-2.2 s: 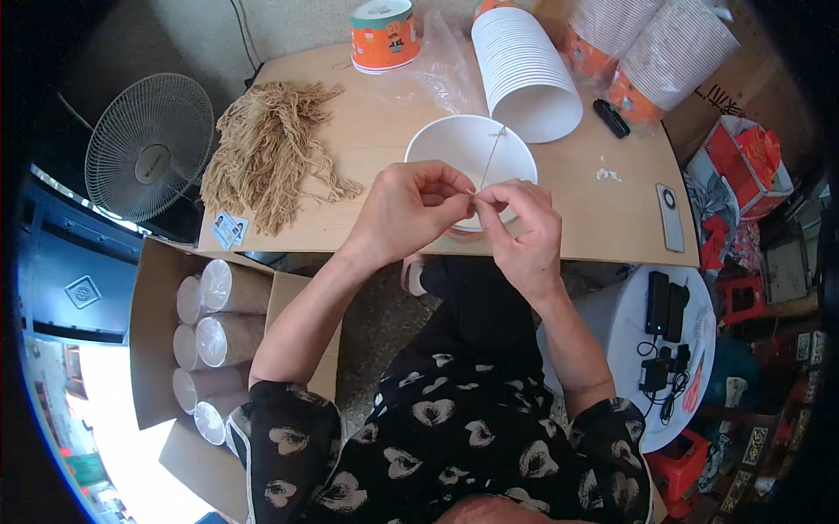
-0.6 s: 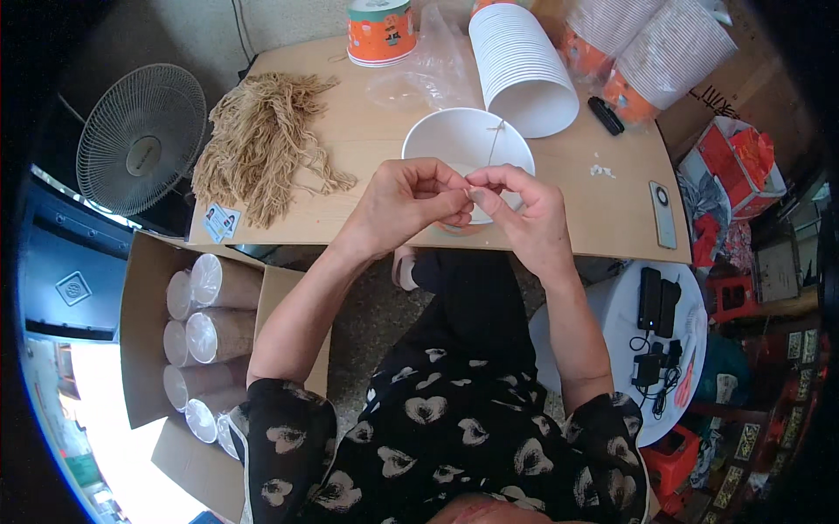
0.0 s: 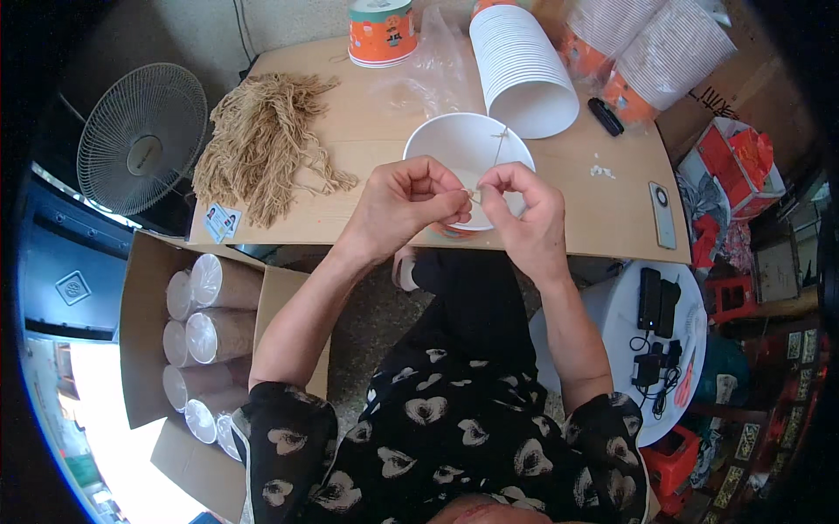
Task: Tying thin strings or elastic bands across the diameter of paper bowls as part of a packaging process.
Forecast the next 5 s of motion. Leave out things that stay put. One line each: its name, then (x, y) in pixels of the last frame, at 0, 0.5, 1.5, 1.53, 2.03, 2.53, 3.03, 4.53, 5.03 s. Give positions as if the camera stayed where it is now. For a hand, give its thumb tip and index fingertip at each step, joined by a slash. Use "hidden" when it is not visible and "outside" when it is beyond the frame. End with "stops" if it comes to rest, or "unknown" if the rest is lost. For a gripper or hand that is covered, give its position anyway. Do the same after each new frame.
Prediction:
orange paper bowl with white interior: (469, 160) (471, 160) (468, 160) (468, 160) (467, 158) (468, 160) (469, 160) (469, 165) (478, 194)
thin tan string: (497, 156) (493, 156) (494, 155) (494, 155) (499, 151) (497, 155) (499, 157) (475, 188) (483, 174)
left hand: (462, 196)/(459, 194) (462, 198)/(460, 196) (459, 198)/(463, 193) (459, 198)/(463, 192) (458, 197)/(463, 186) (462, 196)/(463, 190) (463, 194)/(463, 191) (451, 211)/(459, 182) (444, 195)/(442, 186)
right hand: (483, 193)/(483, 186) (479, 193)/(479, 188) (485, 175)/(479, 183) (486, 175)/(480, 185) (482, 181)/(477, 186) (479, 192)/(476, 195) (480, 190)/(478, 194) (487, 175)/(483, 174) (510, 168)/(508, 161)

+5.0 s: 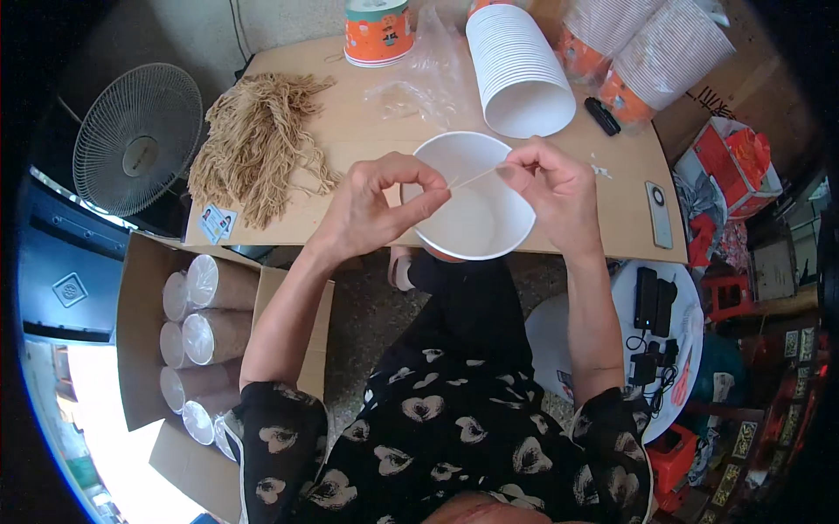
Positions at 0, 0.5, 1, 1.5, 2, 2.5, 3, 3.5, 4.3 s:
orange paper bowl with white interior: (472, 196) (458, 168) outside (375, 22) (386, 21) stops
orange paper bowl with white interior: (528, 106) (528, 106) (528, 106) (528, 106) (528, 106) (526, 111) (536, 130) (479, 189) (443, 178)
left hand: (438, 198)/(437, 189) (410, 216)/(415, 201) (339, 8)/(350, 12) (344, 41)/(334, 27) (395, 62)/(391, 52) (487, 112)/(479, 107) (493, 122)/(481, 123) (421, 175)/(417, 165) (373, 164)/(392, 189)
right hand: (504, 170)/(502, 163) (548, 121)/(539, 119) outside outside outside (564, 115)/(572, 112) (574, 122)/(583, 130) (523, 141)/(530, 152) (485, 101)/(460, 104)

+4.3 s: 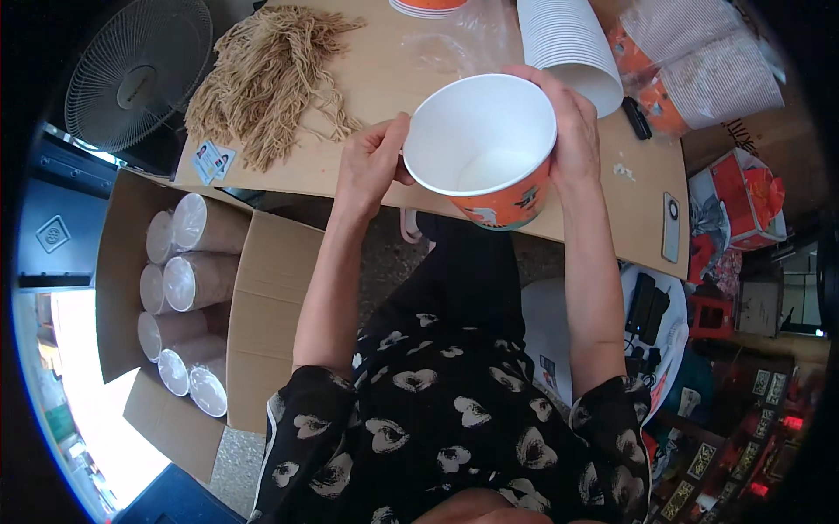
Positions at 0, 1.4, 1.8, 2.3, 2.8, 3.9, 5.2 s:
orange paper bowl with white interior: (482, 147) (530, 147) (515, 150) (490, 149) (495, 150) (497, 152) (483, 129)
left hand: (405, 116)/(419, 147) (470, 102)/(469, 102) (453, 116)/(462, 93) (477, 106)/(456, 106) (495, 101)/(467, 106) (496, 99)/(500, 91) (317, 181)/(312, 192)
right hand: (546, 77)/(514, 72) (594, 112)/(573, 93) (576, 115)/(557, 88) (540, 88)/(520, 72) (545, 93)/(525, 77) (550, 104)/(528, 84) (584, 164)/(586, 140)

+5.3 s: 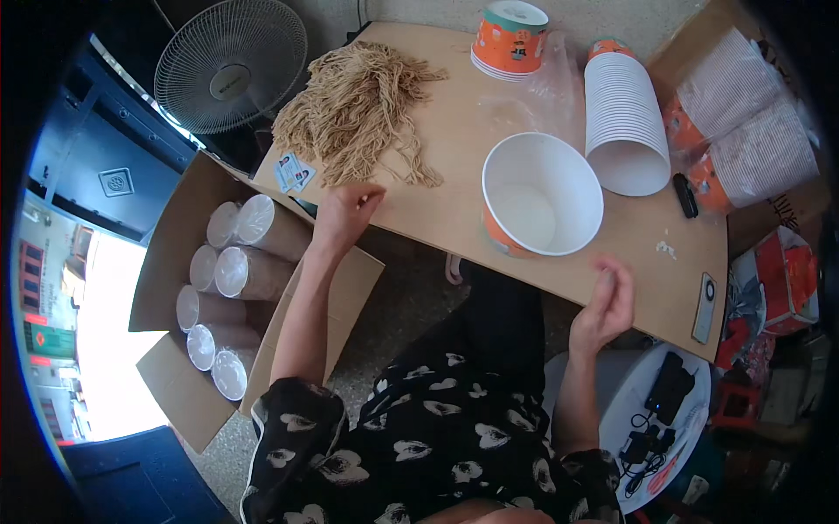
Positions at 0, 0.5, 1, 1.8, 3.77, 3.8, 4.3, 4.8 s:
orange paper bowl with white interior: (540, 195) (540, 195) (540, 195) (540, 195) (544, 193) (544, 193) (544, 174) (555, 173)
thin tan string: hidden hidden (467, 276) (511, 335) (511, 330) (514, 328) (541, 327) (567, 311)
left hand: (387, 199)/(384, 197) (396, 182)/(398, 177) (477, 310)/(479, 302) (511, 321)/(515, 317) (538, 239)/(530, 233) (539, 237)/(530, 232) (579, 240)/(570, 246) (576, 237)/(586, 238)
right hand: (607, 273)/(603, 260) (539, 311)/(533, 311) (511, 306)/(497, 280) (525, 338)/(520, 336) (537, 260)/(540, 260) (539, 260)/(541, 259) (550, 248)/(553, 239) (597, 244)/(605, 227)

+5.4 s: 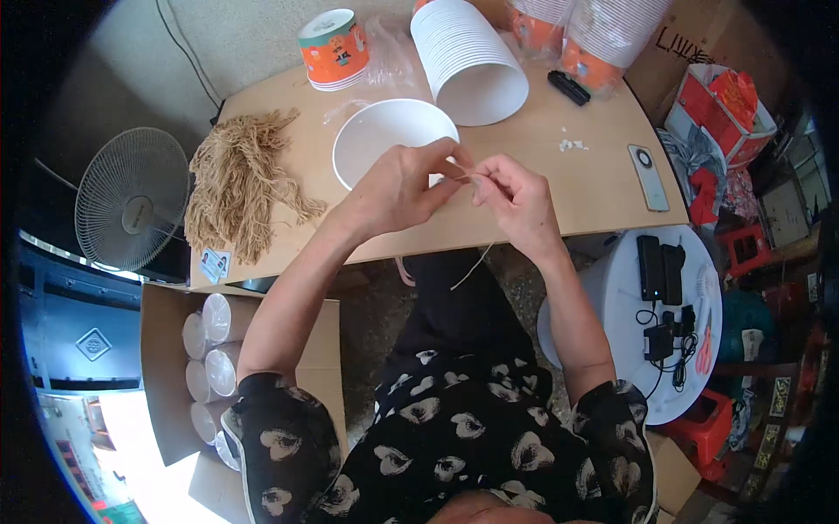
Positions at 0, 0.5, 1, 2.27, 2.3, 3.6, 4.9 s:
left hand: (456, 183)/(460, 174) (455, 189)/(461, 183) (450, 189)/(458, 184) (445, 184)/(448, 185) (446, 184)/(448, 186) (450, 179)/(453, 176) (452, 178)/(452, 176)
right hand: (474, 180)/(476, 178) (484, 182)/(484, 185) (480, 173)/(478, 180) (479, 159)/(472, 157) (478, 161)/(473, 158) (463, 191)/(471, 187) (465, 187)/(472, 182)

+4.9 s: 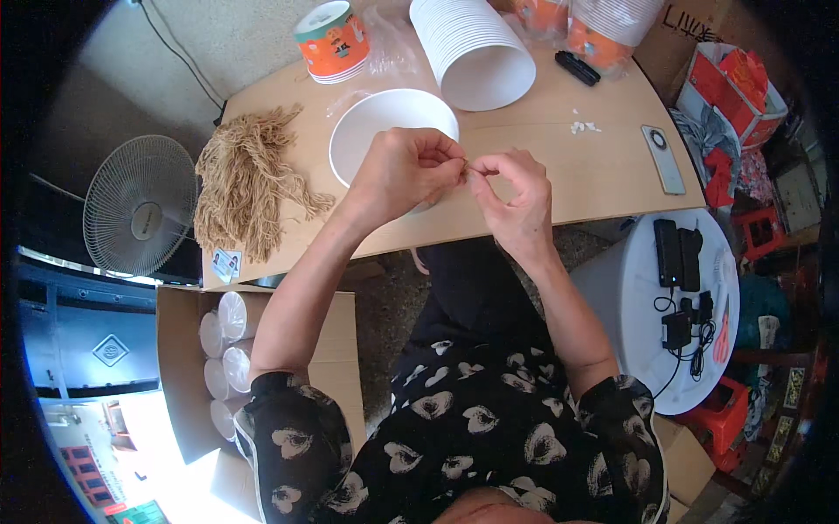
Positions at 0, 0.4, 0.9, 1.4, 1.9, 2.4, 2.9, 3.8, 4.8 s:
thin tan string: (469, 169) (469, 172) (469, 175) (468, 185) (469, 189) stops
left hand: (460, 165)/(460, 163) (461, 170)/(460, 167) (458, 167)/(458, 164) (458, 172)/(457, 172) stops
right hand: (474, 174)/(480, 169) (474, 175)/(477, 170) (472, 177)/(473, 169) (467, 176)/(469, 170) (468, 182)/(472, 180) (471, 186)/(474, 184) (470, 182)/(471, 184) (474, 179)/(466, 178) (476, 178)/(466, 175)

